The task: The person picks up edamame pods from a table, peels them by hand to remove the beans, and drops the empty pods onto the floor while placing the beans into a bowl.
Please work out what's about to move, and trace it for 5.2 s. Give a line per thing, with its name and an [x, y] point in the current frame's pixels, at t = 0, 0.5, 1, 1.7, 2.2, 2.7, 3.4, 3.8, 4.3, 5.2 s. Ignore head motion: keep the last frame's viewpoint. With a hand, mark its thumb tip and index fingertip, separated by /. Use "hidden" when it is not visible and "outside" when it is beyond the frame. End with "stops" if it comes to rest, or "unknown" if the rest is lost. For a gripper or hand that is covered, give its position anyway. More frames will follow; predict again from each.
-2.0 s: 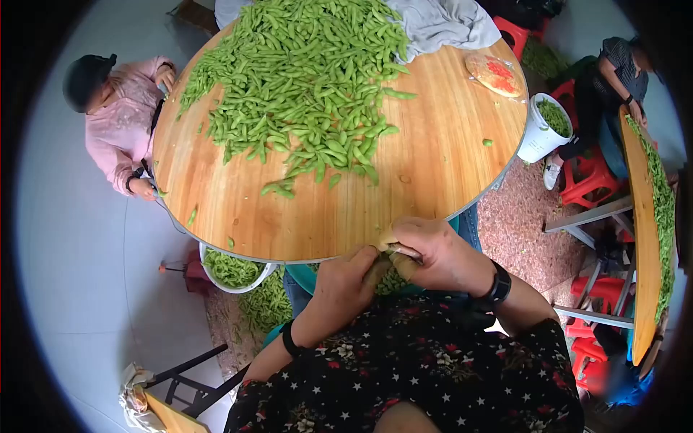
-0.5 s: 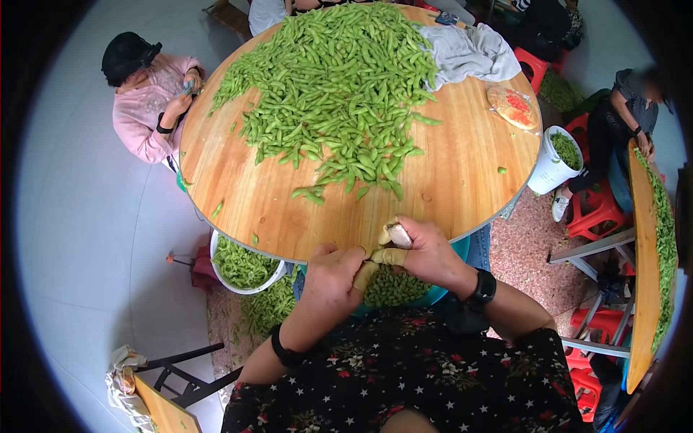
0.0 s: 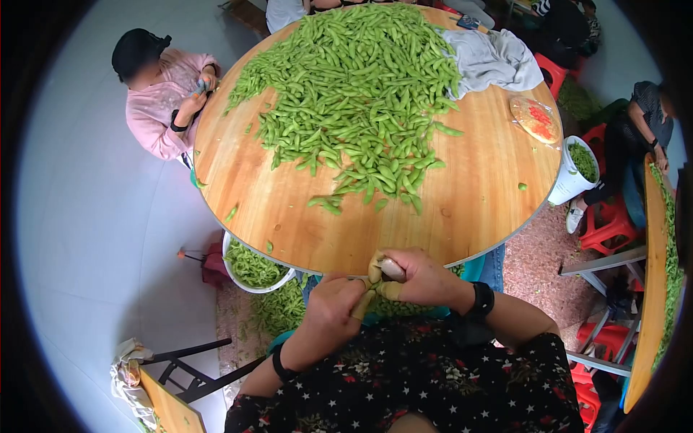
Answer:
small tape-wrapped peeling blade: [392, 268] [392, 252] [392, 235] [402, 241] [404, 248] [402, 277] [418, 251] [399, 218] [401, 221] [395, 241]
green edamame pod: [319, 200] [343, 214] [370, 229] [382, 237] [391, 258] [379, 279] hidden hidden hidden hidden
green edamame pod: hidden hidden hidden hidden hidden hidden hidden hidden [388, 203] [384, 238]
left hand: [372, 295]/[367, 293] [297, 215]/[305, 204] [365, 232]/[368, 218] [374, 245]/[375, 234] [384, 261]/[383, 249] [356, 290]/[363, 284] [328, 133]/[330, 126] [333, 158]/[335, 149] [372, 216]/[383, 194] [373, 250]/[383, 229]
right hand: [377, 290]/[377, 280] [395, 301]/[391, 297] [390, 242]/[377, 237] [399, 249]/[396, 235] [399, 260]/[391, 262] [407, 285]/[403, 279] [415, 259]/[415, 265] [398, 226]/[390, 227] [399, 224]/[386, 209] [391, 244]/[380, 238]

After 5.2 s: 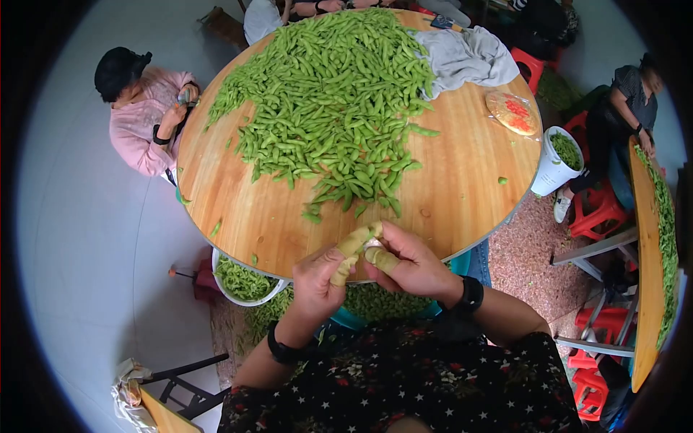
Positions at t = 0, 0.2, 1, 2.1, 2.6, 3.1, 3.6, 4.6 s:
small tape-wrapped peeling blade: [372, 245] [369, 248] [392, 233] [406, 245] [398, 258] [377, 261] [365, 237] [369, 235]
green edamame pod: [362, 242] [361, 242] [369, 246] [374, 276] [387, 288] hidden hidden hidden
left hand: [351, 255]/[360, 233] [340, 250]/[358, 233] [358, 255]/[364, 241] [379, 276]/[369, 275] [383, 293]/[374, 296] [303, 230]/[301, 223] [343, 244]/[353, 225] [345, 241]/[349, 220]
right hand: [369, 248]/[357, 242] [374, 243]/[359, 248] [379, 246]/[380, 235] [387, 257]/[385, 256] [389, 286]/[389, 281] [375, 270]/[375, 271] [361, 243]/[358, 252] [364, 245]/[360, 248]

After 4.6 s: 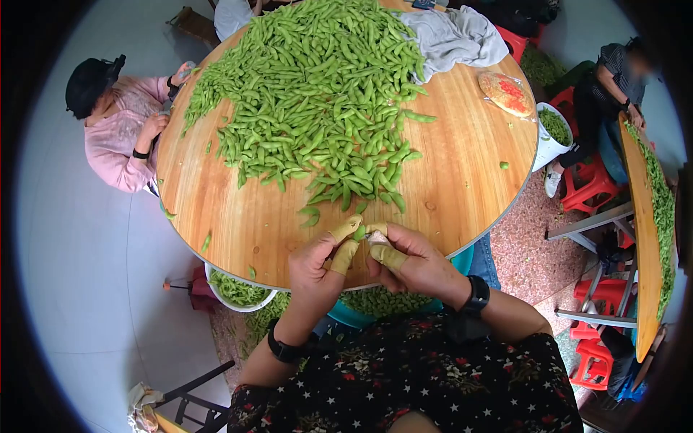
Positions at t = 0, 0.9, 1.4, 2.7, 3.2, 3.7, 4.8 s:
small tape-wrapped peeling blade: [377, 238] [375, 247] [390, 243] [376, 239] [372, 240] [369, 235] [369, 243]
green edamame pod: [358, 233] [363, 243] [377, 252] hidden hidden hidden hidden
green edamame pod: [311, 218] [311, 218] [311, 218] [322, 233] hidden hidden hidden
green edamame pod: hidden hidden hidden [311, 205] [311, 205] [327, 222] [360, 255]
left hand: [352, 247]/[354, 224] [362, 257]/[356, 241] [367, 262]/[371, 255] [322, 235]/[316, 225] [273, 250]/[270, 239] [320, 232]/[313, 226] [342, 273]/[347, 267]
right hand: [373, 250]/[369, 253] [373, 254]/[370, 258] [386, 256]/[385, 239] [375, 247]/[363, 245] [369, 251]/[363, 251] [366, 245]/[361, 238] [362, 253]/[365, 264]

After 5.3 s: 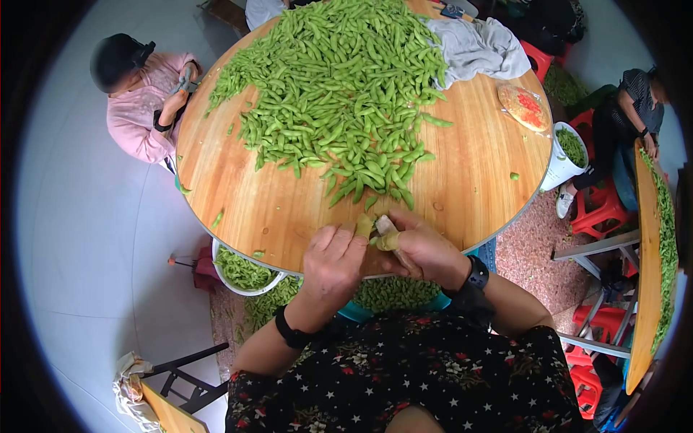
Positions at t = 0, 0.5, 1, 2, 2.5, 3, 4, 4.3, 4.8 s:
small tape-wrapped peeling blade: [386, 226] [382, 287] [384, 226] [387, 247] [392, 234] [386, 255] [362, 227] [368, 228] [359, 219]
green edamame pod: hidden hidden [362, 226] [376, 258] [358, 235] hidden hidden hidden hidden
green edamame pod: hidden hidden hidden hidden hidden hidden [334, 229] [339, 234] [341, 212]
left hand: [356, 249]/[363, 235] [309, 223]/[302, 218] [354, 232]/[347, 226] [352, 265]/[359, 262] [348, 257]/[343, 252] [316, 145]/[321, 135] [349, 237]/[348, 221] [342, 242]/[340, 219] [329, 225]/[340, 203]
right hand: [378, 234]/[371, 235] [380, 294]/[382, 291] [381, 235]/[373, 216] [383, 251]/[385, 267] [384, 248]/[381, 258] [380, 263]/[380, 261] [358, 233]/[351, 240] [361, 226]/[358, 234] [352, 228]/[341, 215]

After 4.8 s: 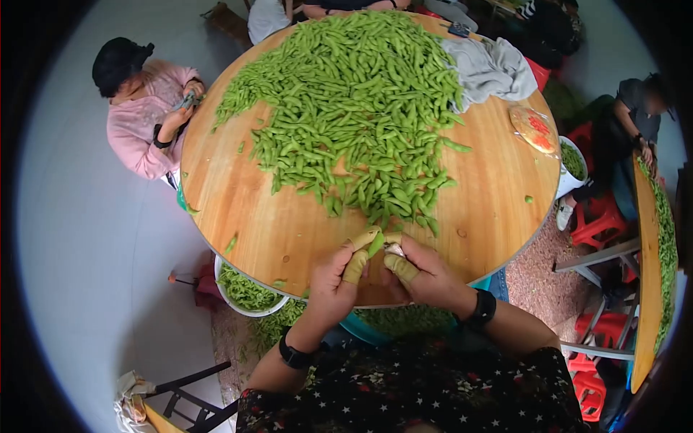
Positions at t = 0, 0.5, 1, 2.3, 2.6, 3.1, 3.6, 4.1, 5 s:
small tape-wrapped peeling blade: [394, 250] [404, 264] [409, 261] [426, 254] [426, 265] [426, 283] [396, 247] [398, 267] [414, 263]
green edamame pod: [376, 244] [391, 266] [398, 258] [403, 269] [347, 327] hidden hidden hidden hidden
green edamame pod: hidden hidden hidden hidden hidden hidden [376, 245] [378, 268] [402, 277]
left hand: [363, 256]/[375, 234] [375, 279]/[386, 252] [393, 270]/[392, 256] [399, 278]/[402, 271] [339, 319]/[343, 310] [336, 150]/[338, 145] [360, 252]/[366, 237] [370, 274]/[375, 260] [392, 279]/[396, 268]
right hand: [388, 260]/[375, 246] [400, 272]/[386, 267] [402, 265]/[395, 269] [413, 268]/[415, 257] [425, 311]/[418, 307] [424, 294]/[414, 290] [391, 259]/[379, 244] [408, 280]/[402, 266] [414, 273]/[409, 284]

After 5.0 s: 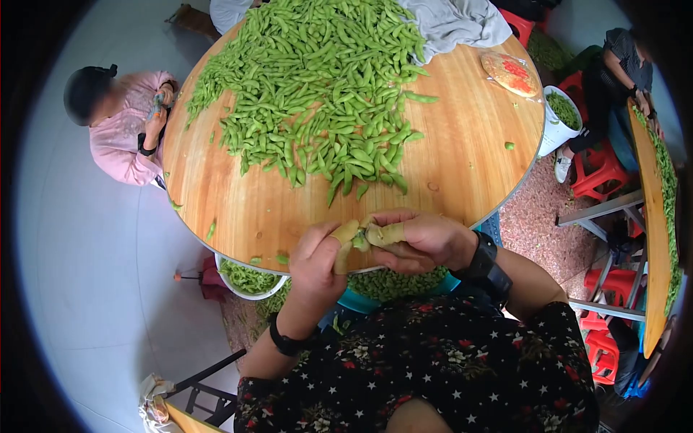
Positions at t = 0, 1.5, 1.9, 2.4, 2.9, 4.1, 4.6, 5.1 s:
small tape-wrapped peeling blade: [369, 223] [401, 232] [391, 233] [387, 230] [384, 227] [383, 204] [372, 201] [374, 202]
green edamame pod: [360, 239] [367, 229] [369, 232] [377, 249] [372, 235] hidden hidden hidden
left hand: [350, 242]/[352, 231] [360, 239]/[358, 229] [363, 243]/[363, 234] [359, 262]/[364, 252] [354, 261]/[359, 252] [290, 179]/[287, 160] [348, 210]/[353, 191] [344, 217]/[352, 188]
right hand: [370, 234]/[368, 246] [397, 252]/[391, 246] [388, 242]/[386, 233] [388, 243]/[388, 256] [373, 242]/[370, 242] [379, 213]/[366, 201] [371, 206]/[360, 206] [371, 213]/[356, 201]

